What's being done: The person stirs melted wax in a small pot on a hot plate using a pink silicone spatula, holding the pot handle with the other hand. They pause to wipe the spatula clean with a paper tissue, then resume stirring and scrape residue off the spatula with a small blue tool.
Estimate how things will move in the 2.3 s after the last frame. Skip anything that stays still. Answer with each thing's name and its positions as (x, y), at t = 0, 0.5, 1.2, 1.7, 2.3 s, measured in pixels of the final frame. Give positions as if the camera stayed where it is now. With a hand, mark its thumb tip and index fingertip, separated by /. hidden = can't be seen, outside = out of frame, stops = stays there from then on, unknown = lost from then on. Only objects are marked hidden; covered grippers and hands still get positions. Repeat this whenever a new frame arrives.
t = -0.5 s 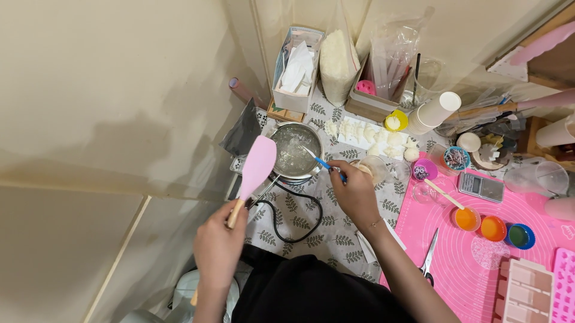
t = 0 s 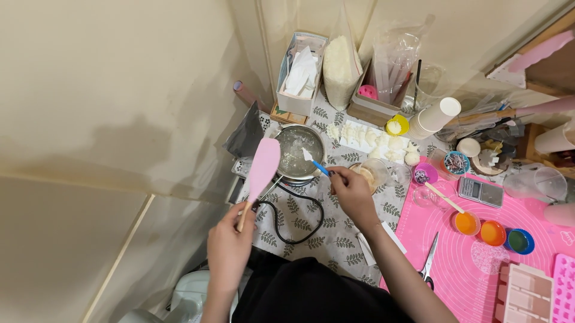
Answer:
pink silicone spatula with wooden handle: (249, 205) (264, 207) (276, 203) (279, 203) (274, 196)
small blue scraper tool: (323, 169) (322, 174) (308, 171) (322, 157) (321, 161)
left hand: (252, 210)/(248, 204) (259, 204)/(275, 212) (274, 200)/(285, 209) (276, 200)/(288, 207) (277, 201)/(285, 201)
right hand: (333, 176)/(327, 172) (331, 182)/(326, 173) (318, 178)/(314, 169) (333, 164)/(330, 156) (331, 168)/(328, 160)

